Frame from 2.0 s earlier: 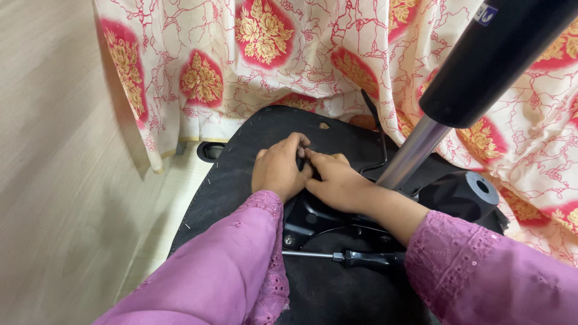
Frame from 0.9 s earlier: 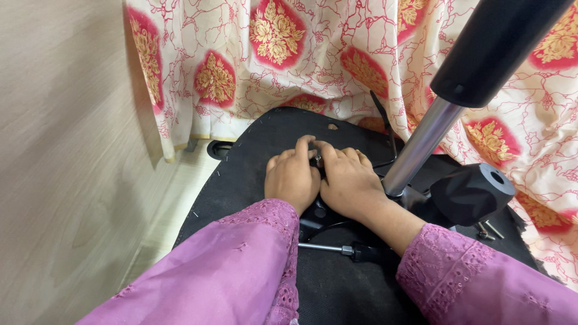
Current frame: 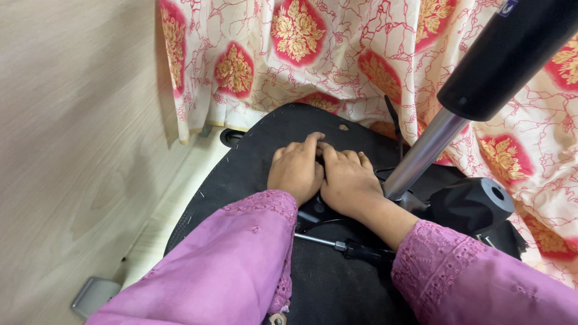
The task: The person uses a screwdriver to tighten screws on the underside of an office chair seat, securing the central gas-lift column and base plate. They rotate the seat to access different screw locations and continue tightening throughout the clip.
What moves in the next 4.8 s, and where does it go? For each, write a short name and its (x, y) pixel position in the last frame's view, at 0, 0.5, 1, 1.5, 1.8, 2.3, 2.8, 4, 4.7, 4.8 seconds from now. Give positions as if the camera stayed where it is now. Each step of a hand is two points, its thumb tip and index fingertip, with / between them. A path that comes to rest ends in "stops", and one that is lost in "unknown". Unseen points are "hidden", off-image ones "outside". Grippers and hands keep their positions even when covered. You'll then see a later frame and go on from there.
left hand: (315, 165)/(321, 135) (315, 165)/(320, 135) (319, 162)/(323, 129) (316, 161)/(319, 128) (316, 163)/(319, 129) (315, 165)/(318, 130) (314, 164)/(318, 123) (314, 165)/(319, 131) (320, 162)/(322, 136) (320, 160)/(324, 137)
right hand: (326, 176)/(324, 146) (325, 172)/(328, 145) (326, 171)/(328, 139) (324, 173)/(325, 145) (326, 172)/(326, 144) (332, 177)/(332, 143) (328, 175)/(330, 134) (324, 173)/(328, 136) (324, 172)/(324, 148) (326, 181)/(322, 149)

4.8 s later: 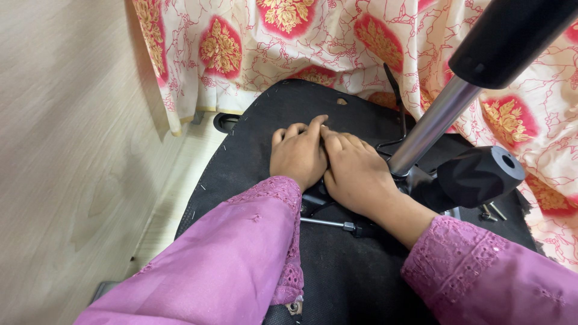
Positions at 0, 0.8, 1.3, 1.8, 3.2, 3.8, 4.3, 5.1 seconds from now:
black-handled screwdriver: (350, 227) (348, 231) (356, 242) (359, 276) (438, 155) (410, 85) (364, 87) (350, 84)
left hand: (321, 141)/(324, 116) (324, 146)/(331, 135) (325, 147)/(327, 129) (327, 152)/(331, 134) (327, 159)/(330, 140) (327, 142)/(320, 115) (330, 138)/(326, 125) (329, 134)/(327, 129)
right hand: (331, 163)/(325, 130) (381, 270)/(353, 230) (394, 214)/(378, 199) (367, 286)/(360, 250) (517, 114)/(511, 94) (453, 63)/(453, 47) (402, 47)/(409, 19) (378, 33)/(386, 3)

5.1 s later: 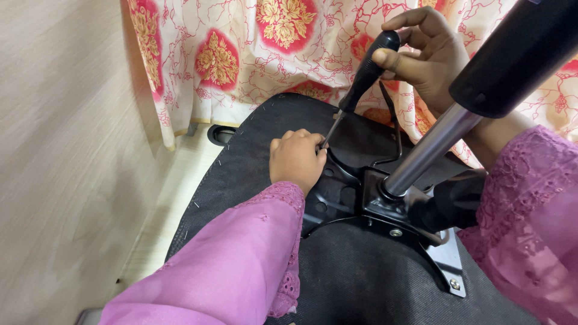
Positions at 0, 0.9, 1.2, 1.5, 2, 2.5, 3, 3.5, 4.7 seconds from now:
right hand: (377, 55)/(386, 26) (384, 44)/(379, 18) (380, 48)/(380, 25) (385, 38)/(382, 23) (380, 37)/(386, 26) (379, 39)/(382, 19) (390, 39)/(390, 23) (394, 47)/(397, 28) (407, 58)/(413, 40)

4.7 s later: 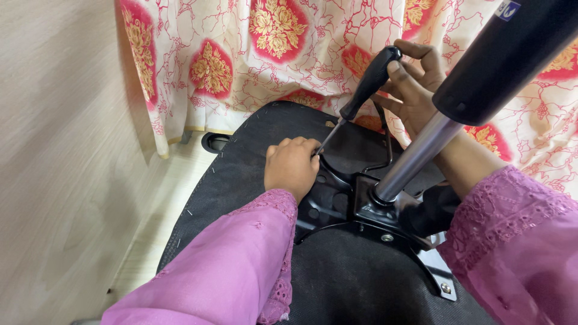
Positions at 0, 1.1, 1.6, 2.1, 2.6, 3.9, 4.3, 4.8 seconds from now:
black-handled screwdriver: (350, 110) (554, 138) (511, 182) (468, 185) (443, 177) hidden hidden hidden
black office chair seat with gas-lift column: (358, 209) (358, 209) (358, 209) (358, 209) (359, 214) (360, 224) (359, 224) (353, 224)
left hand: (318, 157)/(317, 147) (318, 158)/(309, 157) (317, 159)/(309, 157) (318, 159)/(309, 158) (338, 172)/(324, 162) (400, 201)/(375, 164) stops
right hand: (394, 67)/(399, 49) outside (540, 188)/(521, 186) (510, 194)/(500, 193) (468, 197)/(483, 195) (450, 230)/(459, 204) (454, 226)/(454, 201) (443, 229)/(444, 202)

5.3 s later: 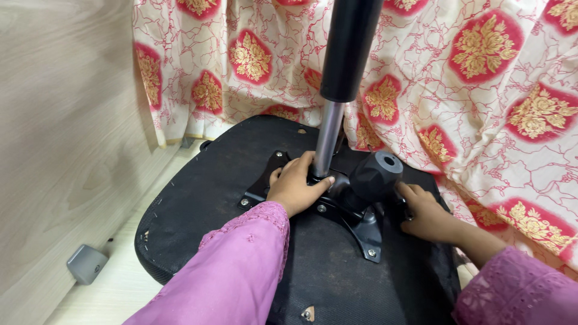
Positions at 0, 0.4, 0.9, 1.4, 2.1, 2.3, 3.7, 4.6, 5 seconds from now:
black-handled screwdriver: hidden hidden hidden (423, 162) (404, 197) (402, 193) (382, 167) (379, 171) (376, 176)
right hand: (402, 225)/(395, 185) (400, 221)/(395, 191) (402, 192)/(408, 181) (419, 185)/(416, 184) (390, 214)/(397, 203) (389, 206)/(397, 201) (389, 182)/(385, 176) (386, 185)/(383, 174) (385, 190)/(381, 182)

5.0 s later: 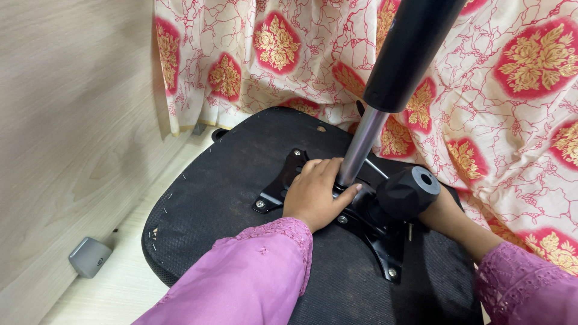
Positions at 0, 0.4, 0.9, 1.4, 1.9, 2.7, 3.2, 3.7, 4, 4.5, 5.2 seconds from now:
black-handled screwdriver: (396, 184) (396, 179) (403, 170) (404, 172) (404, 176) (397, 182) (401, 178) (405, 178) (402, 179) (402, 177) (415, 193)
left hand: (359, 188)/(343, 164) (359, 186)/(342, 162) (360, 187)/(343, 161) (360, 188)/(344, 163) (360, 186)/(344, 162) (359, 184)/(343, 162) (358, 184)/(342, 163) (358, 185)/(343, 162) (358, 186)/(343, 162) (358, 187)/(344, 163) (418, 218)/(410, 173)
right hand: (404, 200)/(400, 191) (400, 195)/(400, 184) (410, 187)/(406, 179) (414, 193)/(415, 191) (417, 194)/(417, 192) (412, 200)/(411, 194) (414, 196)/(413, 190) (416, 201)/(418, 204) (415, 202)/(415, 204) (413, 202)/(415, 201) (418, 201)/(419, 197)

